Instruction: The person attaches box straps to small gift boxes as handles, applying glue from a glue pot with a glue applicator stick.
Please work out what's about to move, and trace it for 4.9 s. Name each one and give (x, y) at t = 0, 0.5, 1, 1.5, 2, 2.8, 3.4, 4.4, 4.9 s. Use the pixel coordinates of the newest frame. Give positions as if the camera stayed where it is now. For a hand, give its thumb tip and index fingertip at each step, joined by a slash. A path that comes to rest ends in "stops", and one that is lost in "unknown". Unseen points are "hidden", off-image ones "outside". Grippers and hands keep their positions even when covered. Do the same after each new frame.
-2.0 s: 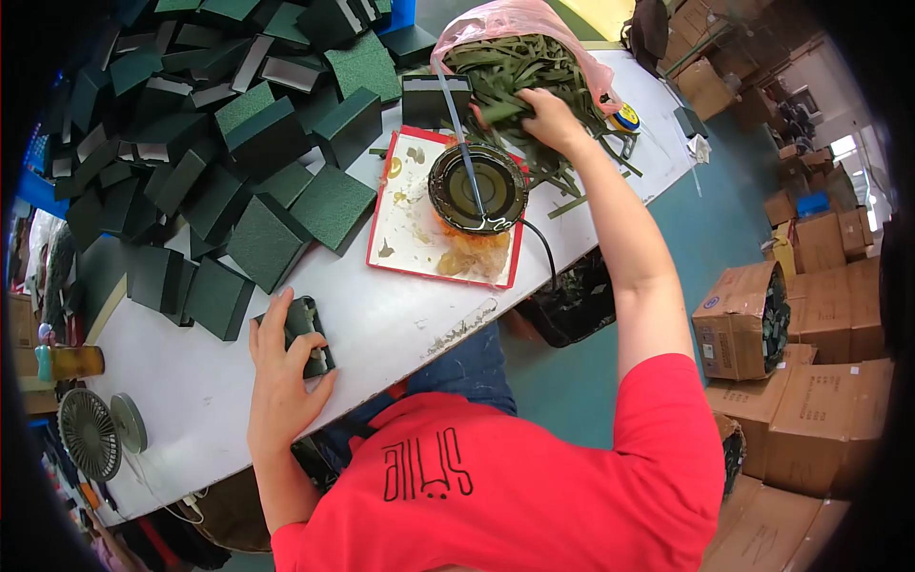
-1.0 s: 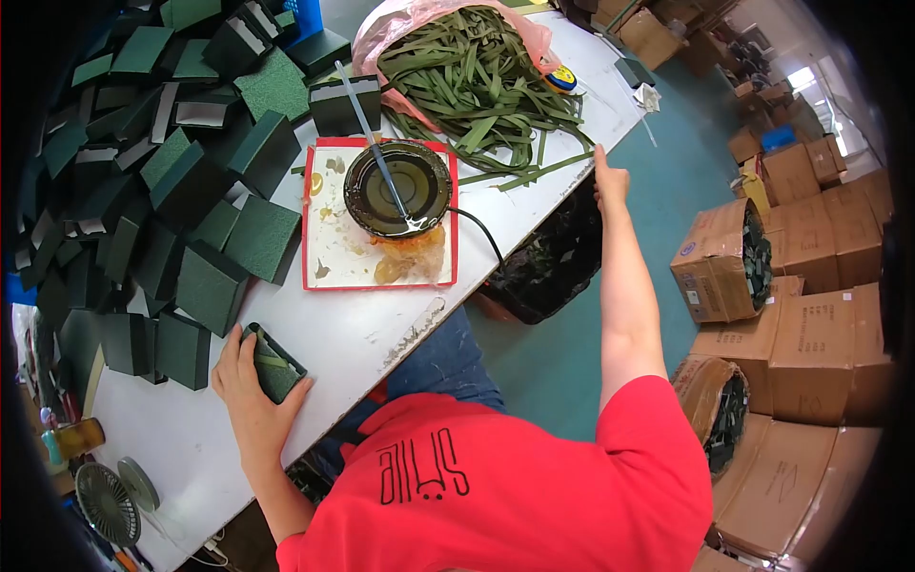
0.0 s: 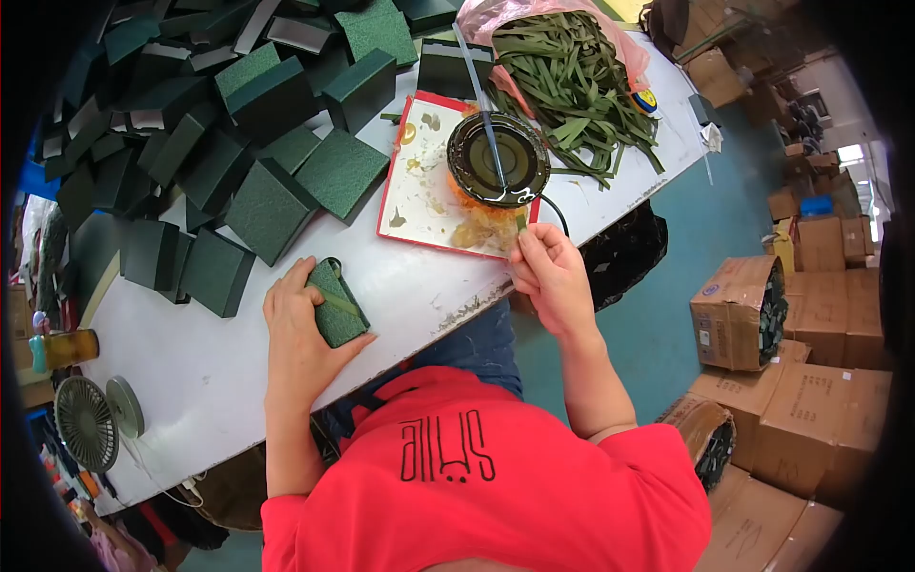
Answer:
dark green gift box: (336, 305) (331, 310) (328, 310) (344, 336) (359, 351) (352, 331) (328, 334) (372, 328) (368, 347)
green ribbon strap: (522, 226) (526, 205) (537, 225) (397, 353) (409, 359) (438, 329) (445, 311) (476, 312) (465, 369)
left hand: (362, 337)/(320, 301) (357, 339)/(316, 337) (356, 340)/(311, 323) (380, 381)/(333, 327) (383, 392)/(349, 342) (392, 370)/(336, 329) (361, 373)/(306, 337) (405, 376)/(359, 327) (399, 400)/(352, 342)
right hand: (526, 234)/(521, 236) (529, 206)/(528, 218) (540, 221)/(543, 235) (401, 362)/(413, 364) (396, 369)/(416, 377) (445, 323)/(414, 314) (537, 253)/(521, 250) (534, 216)/(529, 229) (432, 316)/(439, 325)

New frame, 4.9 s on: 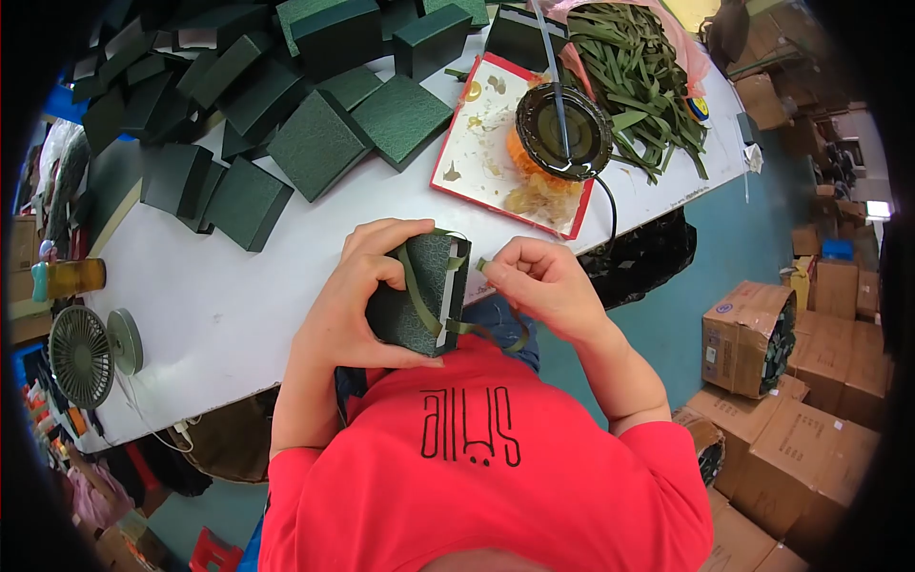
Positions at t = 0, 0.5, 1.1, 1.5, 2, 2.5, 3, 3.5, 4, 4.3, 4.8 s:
dark green gift box: (420, 293) (418, 300) (411, 296) (403, 300) (263, 321) (212, 365) (197, 370) stops
dark green gift box: (249, 203) (249, 203) (249, 203) (249, 203) (249, 203) (249, 203) (285, 234) (324, 264) (341, 261) (333, 287) (351, 305)
green ribbon strap: (515, 332) (505, 338) (503, 313) (485, 306) (351, 282) (197, 281) stops
green ribbon strap: hidden hidden hidden hidden hidden (634, 162) (604, 112) (628, 110) (753, 164) (615, 208) (590, 185)
left hand: (436, 357)/(402, 286) (433, 364)/(404, 292) (427, 353)/(398, 290) (421, 358)/(388, 295) (295, 356)/(241, 298) (205, 303)/(176, 279) (310, 263)/(270, 211) (343, 318)/(291, 222) (356, 303)/(330, 209) (341, 351)/(335, 232) (349, 353)/(367, 259)
right hand: (488, 271)/(492, 283) (465, 273)/(477, 288) (486, 250)/(469, 262) (526, 233)/(528, 209) (612, 214)/(612, 202) (661, 176)/(662, 168) (609, 118)/(613, 118) (632, 109)/(629, 104) (753, 171)/(758, 155) (626, 214)/(615, 204) (592, 182)/(584, 194)

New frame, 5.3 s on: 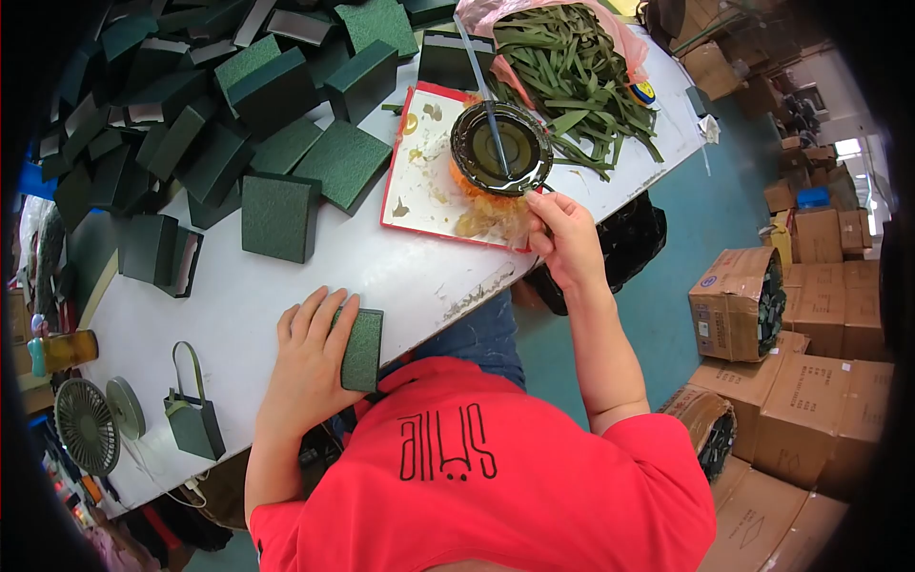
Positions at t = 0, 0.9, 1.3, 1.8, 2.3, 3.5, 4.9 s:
dark green gift box: (352, 349) (388, 332) (393, 337) (377, 323) (382, 318) (403, 323) (400, 342)
green ribbon strap: (538, 207) (407, 359) (416, 361) (418, 344) (453, 317) (478, 286) (453, 371)
left hand: (362, 379)/(353, 301) (394, 375)/(378, 275) (392, 368)/(386, 284) (386, 356)/(364, 273) (401, 357)/(362, 265) (416, 360)/(394, 269) (405, 376)/(398, 282)
right hand: (534, 194)/(533, 210) (409, 361)/(426, 368) (410, 362)/(430, 371) (420, 331)/(420, 323) (474, 303)/(446, 297) (529, 198)/(517, 212) (432, 315)/(446, 326)

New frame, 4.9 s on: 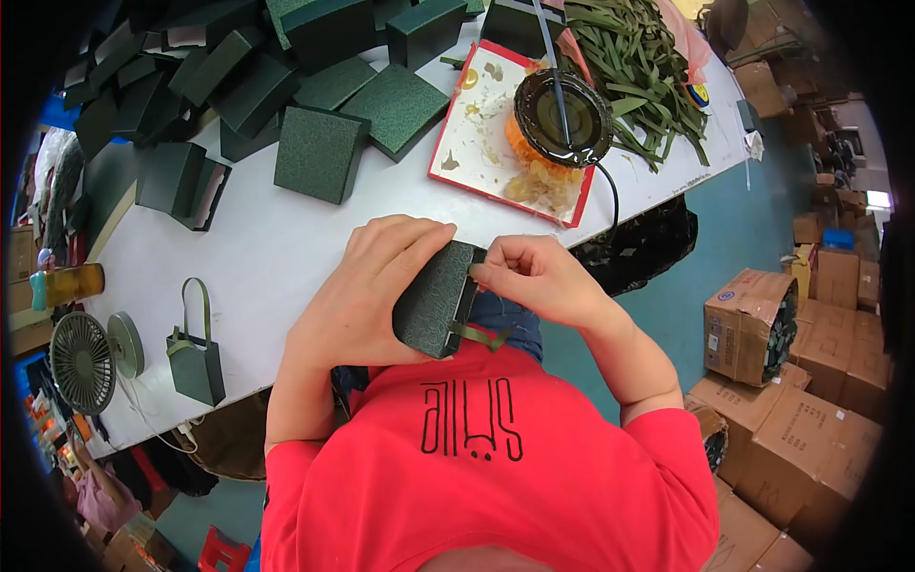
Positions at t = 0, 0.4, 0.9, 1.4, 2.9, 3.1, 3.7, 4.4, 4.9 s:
dark green gift box: (437, 299) (438, 300) (433, 293) (394, 265) (357, 258) (360, 260) (375, 269) stops
green ribbon strap: (489, 337) (475, 332) (465, 321) (484, 258) (362, 267) (364, 269) (378, 278) (383, 282) (386, 285)
green ribbon strap: hidden hidden hidden hidden (721, 155) (697, 188) (606, 226) (586, 188) (584, 166)
left hand: (438, 336)/(450, 233) (432, 331)/(451, 241) (434, 329)/(448, 232) (405, 312)/(410, 224) (373, 299)/(368, 223) (370, 299)/(369, 225) (384, 310)/(387, 237) unknown
right hand: (476, 274)/(488, 289) (469, 275)/(482, 292) (468, 263)/(471, 275) (545, 228)/(532, 218) (713, 159)/(710, 148) (701, 189)/(696, 176) (612, 202)/(597, 199) (595, 185)/(589, 188) (588, 167)/(583, 178)

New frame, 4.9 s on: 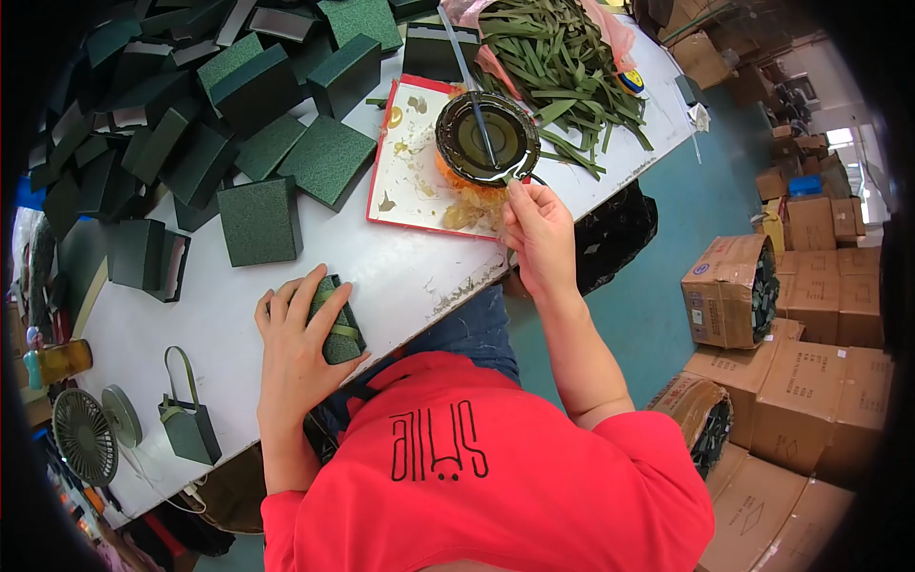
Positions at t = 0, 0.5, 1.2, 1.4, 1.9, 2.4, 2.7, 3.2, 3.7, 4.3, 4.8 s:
dark green gift box: (336, 320) (331, 317) (360, 321) (363, 325) (355, 320) (357, 315) (359, 312) (344, 306) (338, 301) (382, 294) (377, 319)
green ribbon strap: (343, 332) (338, 328) (354, 329) (358, 332) (355, 328) (358, 326) (362, 325) (340, 327) (336, 320) (373, 317) (367, 340)
green ribbon strap: (512, 183) (518, 202) (392, 339) (395, 341) (403, 331) (395, 322) (399, 324) (400, 322) (398, 316) (434, 313) (461, 303)
left hand: (353, 358)/(343, 292) (352, 355)/(338, 287) (383, 360)/(362, 259) (382, 363)/(369, 267) (377, 352)/(359, 262) (374, 347)/(358, 262) (374, 340)/(362, 261) (365, 333)/(336, 258) (364, 331)/(324, 250) (415, 326)/(360, 235) (397, 352)/(364, 272)
right hand: (516, 184)/(514, 195) (524, 197)/(524, 207) (394, 342)/(409, 345) (394, 344)/(410, 345) (416, 300)/(401, 301) (398, 326)/(407, 311) (400, 303)/(400, 306) (430, 315)/(433, 318) (542, 232)/(535, 236) (471, 354)/(444, 353) (538, 259)/(516, 245)

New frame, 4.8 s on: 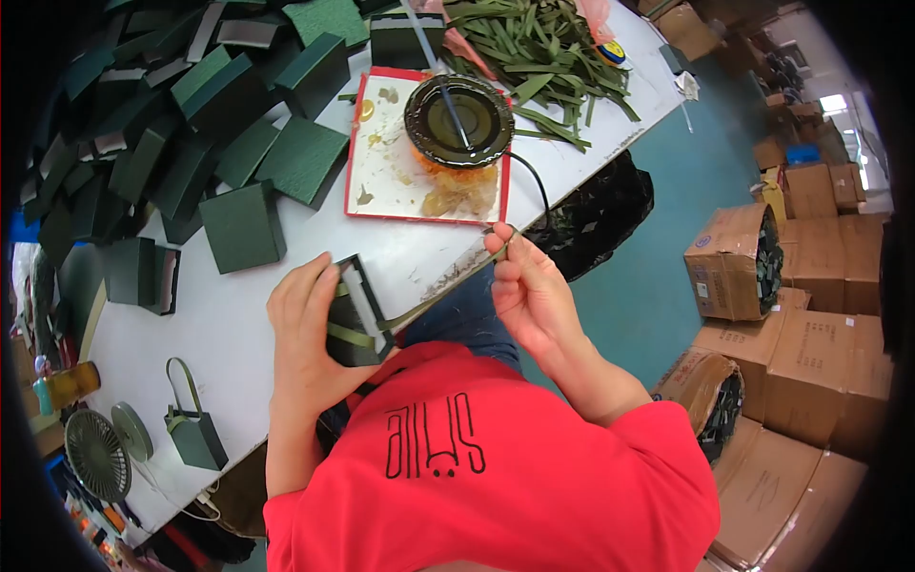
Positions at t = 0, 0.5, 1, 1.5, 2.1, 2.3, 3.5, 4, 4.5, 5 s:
dark green gift box: (356, 313) (340, 313) (357, 305) (347, 304) (350, 330) (351, 331) (232, 375) (170, 442) (190, 468) (190, 468)
green ribbon strap: (347, 335) (336, 331) (355, 326) (338, 324) (334, 345) (335, 346) (222, 390) (163, 429) stops
green ribbon strap: (443, 290) (437, 265) (436, 251) (428, 259) (401, 350) (406, 351) (274, 350) (170, 403) (175, 396) (175, 396)
left hand: (382, 345)/(336, 267) (364, 346)/(327, 268) (389, 340)/(360, 265) (384, 340)/(343, 256) (393, 366)/(357, 263) (391, 364)/(360, 266) (307, 384)/(237, 316) (195, 422)/(149, 410) (429, 306)/(437, 282) (453, 316)/(463, 295)
right hand: (519, 239)/(496, 227) (518, 197)/(506, 196) (491, 166)/(488, 182) (497, 180)/(499, 193) (396, 287)/(408, 293) (395, 289)/(410, 297) (488, 218)/(470, 229) (461, 234)/(460, 219) (525, 288)/(499, 332) (476, 284)/(466, 315)

